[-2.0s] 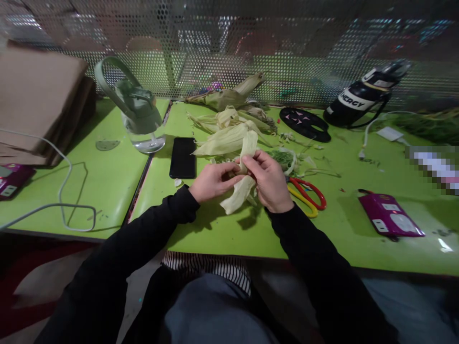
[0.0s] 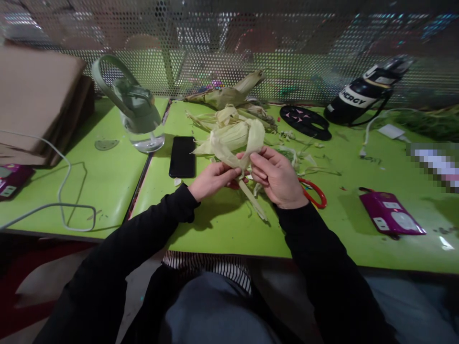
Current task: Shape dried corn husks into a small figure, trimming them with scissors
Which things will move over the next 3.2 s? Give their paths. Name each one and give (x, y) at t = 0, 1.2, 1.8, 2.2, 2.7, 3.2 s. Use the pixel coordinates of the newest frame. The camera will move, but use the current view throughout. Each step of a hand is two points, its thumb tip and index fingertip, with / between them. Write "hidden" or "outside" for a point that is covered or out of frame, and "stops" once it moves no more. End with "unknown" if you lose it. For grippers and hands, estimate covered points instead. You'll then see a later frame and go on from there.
left hand: (245, 169)/(245, 176) (234, 169)/(241, 167) (244, 164)/(239, 166) (240, 164)/(230, 166) (237, 164)/(233, 166) (238, 164)/(235, 164)
right hand: (246, 152)/(248, 158) (241, 163)/(237, 161) (242, 163)/(236, 161) (244, 164)/(241, 165) (244, 166)/(240, 168) (245, 163)/(247, 161)

